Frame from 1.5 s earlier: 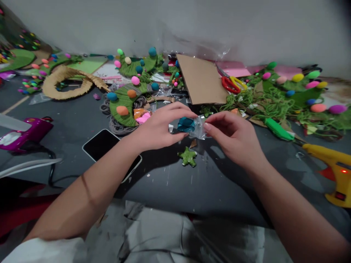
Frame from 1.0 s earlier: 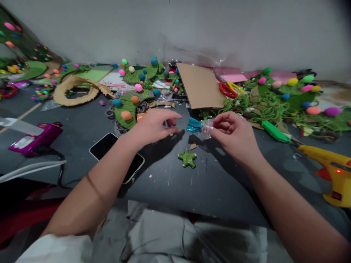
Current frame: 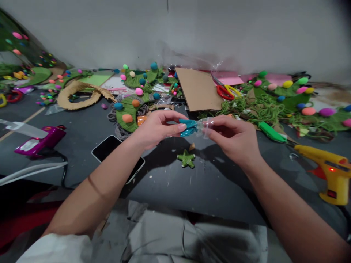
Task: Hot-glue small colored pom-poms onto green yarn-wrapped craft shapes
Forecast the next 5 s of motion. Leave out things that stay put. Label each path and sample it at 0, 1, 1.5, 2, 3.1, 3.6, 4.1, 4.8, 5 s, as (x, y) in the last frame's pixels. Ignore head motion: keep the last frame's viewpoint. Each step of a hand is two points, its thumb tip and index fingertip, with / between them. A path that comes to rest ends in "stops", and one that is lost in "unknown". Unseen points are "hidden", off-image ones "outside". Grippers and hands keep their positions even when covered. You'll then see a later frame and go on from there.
plastic bag of teal clay: (192, 127) (194, 132) (188, 122) (189, 127) (192, 127) (192, 126) (193, 135) (190, 132) (190, 126)
left hand: (190, 129)/(188, 122) (197, 134)/(192, 130) (188, 123)/(185, 118) (193, 127)/(190, 122) (192, 126)/(190, 123) (190, 125)/(188, 116) (197, 137)/(196, 132) (198, 130)/(189, 126) (192, 124)/(185, 121)
right hand: (203, 131)/(204, 128) (198, 132)/(205, 134) (201, 131)/(203, 129) (195, 133)/(198, 137) (203, 132)/(201, 133) (204, 131)/(202, 130) (195, 141)/(195, 131) (194, 133)/(198, 136) (199, 129)/(201, 132)

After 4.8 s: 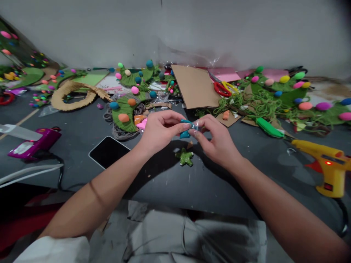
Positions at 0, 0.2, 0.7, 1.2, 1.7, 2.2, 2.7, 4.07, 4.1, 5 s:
plastic bag of teal clay: (187, 129) (187, 124) (165, 108) (165, 119) stops
small teal clay ball: hidden hidden (213, 113) (205, 121) (199, 127) hidden hidden hidden hidden (205, 132)
left hand: (195, 127)/(186, 124) (189, 121)/(182, 119) (160, 110)/(158, 101) (160, 111)/(160, 99) (178, 120)/(180, 121) (183, 126)/(185, 126) (184, 126)/(184, 126) (192, 132)/(189, 130) (192, 133)/(189, 130) (185, 120)/(175, 135)
right hand: (192, 131)/(195, 134) (196, 126)/(198, 129) (215, 112)/(208, 116) (202, 125)/(200, 115) (193, 132)/(191, 124) (192, 133)/(190, 139) (190, 140)/(190, 137) (193, 135)/(192, 133) (193, 136)/(192, 134) (202, 123)/(200, 135)

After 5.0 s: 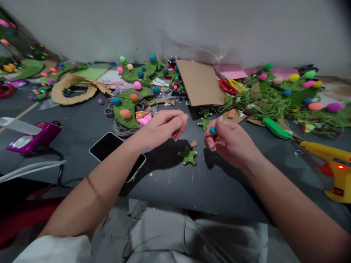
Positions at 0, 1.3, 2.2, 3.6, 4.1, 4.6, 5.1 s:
small teal clay ball: (213, 131) (205, 137) (208, 132) (204, 142) stops
plastic bag of pink clay: (145, 120) (145, 120) (145, 120) (148, 123) (183, 127) (187, 131) (188, 134)
left hand: (191, 117)/(179, 134) (178, 126)/(177, 132) (150, 107)/(154, 107) (141, 130)/(155, 120) (180, 134)/(179, 125) (188, 138)/(189, 130) (190, 139)/(190, 127)
right hand: (210, 121)/(206, 133) (200, 134)/(200, 141) (204, 125)/(200, 137) (211, 138)/(211, 137) (202, 135)/(201, 134) (200, 132)/(196, 130) (193, 141)/(191, 134)

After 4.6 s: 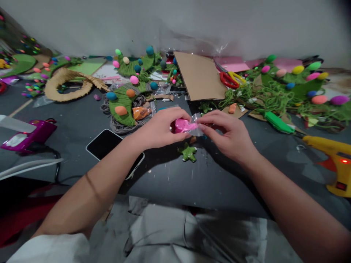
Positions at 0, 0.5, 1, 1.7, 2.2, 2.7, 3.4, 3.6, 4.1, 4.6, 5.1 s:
plastic bag of pink clay: (186, 126) (187, 129) (191, 122) (186, 124) hidden hidden hidden hidden (147, 123) stops
small pink clay ball: hidden hidden hidden (213, 126) (210, 120) (207, 122) (205, 129) (206, 134) (204, 134) (203, 133) hidden
left hand: (187, 134)/(188, 126) (190, 135)/(190, 123) (194, 132)/(192, 120) (187, 127)/(181, 123) (168, 110)/(168, 108) (178, 113)/(180, 111) (181, 116)/(182, 114) (181, 117)/(184, 116) (183, 132)/(188, 132) (185, 133)/(190, 132) (188, 132)/(193, 132)
right hand: (200, 128)/(195, 125) (192, 136)/(190, 130) (197, 128)/(197, 126) (203, 124)/(202, 129) (205, 121)/(206, 130) (203, 128)/(196, 117) (197, 136)/(198, 130) (200, 128)/(209, 145) (199, 129)/(206, 135) (196, 135)/(202, 139) (201, 132)/(200, 130)

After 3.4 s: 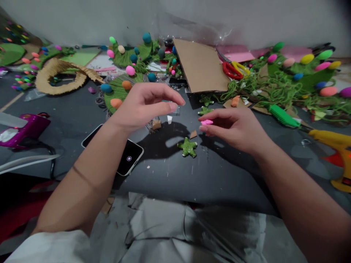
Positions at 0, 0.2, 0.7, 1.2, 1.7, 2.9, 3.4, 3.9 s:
small pink clay ball: (207, 123) (208, 128) (206, 127) (204, 127) hidden (214, 119) (211, 121) hidden
left hand: (180, 108)/(182, 106) (181, 110)/(184, 108) (183, 127)/(189, 126) (185, 127)/(190, 126) (188, 127)/(193, 127) (190, 122)/(194, 122) (190, 122)/(194, 122) (189, 119)/(191, 118)
right hand: (198, 130)/(199, 124) (201, 121)/(211, 139) (200, 122)/(207, 128) (197, 129)/(203, 133) (202, 126)/(201, 124) (209, 114)/(207, 125) (202, 127)/(206, 124) (222, 108)/(219, 116)

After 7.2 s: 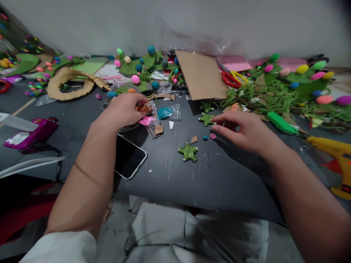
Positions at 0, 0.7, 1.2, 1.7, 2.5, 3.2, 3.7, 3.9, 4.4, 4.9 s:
plastic bag of orange clay: (145, 109) (146, 106) (150, 104) (189, 126) (192, 125) (189, 127) (191, 128) (191, 123) (189, 118) (189, 119)
left hand: (147, 113)/(147, 105) (148, 111)/(150, 103) (153, 107)/(154, 95) (188, 127)/(198, 120) (191, 131)/(198, 120) (193, 134)/(198, 115) (197, 137)/(199, 116) (196, 131)/(196, 120) (189, 123)/(191, 118) (190, 123)/(192, 118)
right hand: (213, 129)/(211, 127) (212, 129)/(211, 128) (212, 129)/(210, 128) (198, 127)/(192, 127) (202, 126)/(210, 123) (194, 132)/(194, 127) (197, 131)/(198, 132) (202, 124)/(203, 126) (207, 119)/(203, 115) (209, 122)/(205, 122)

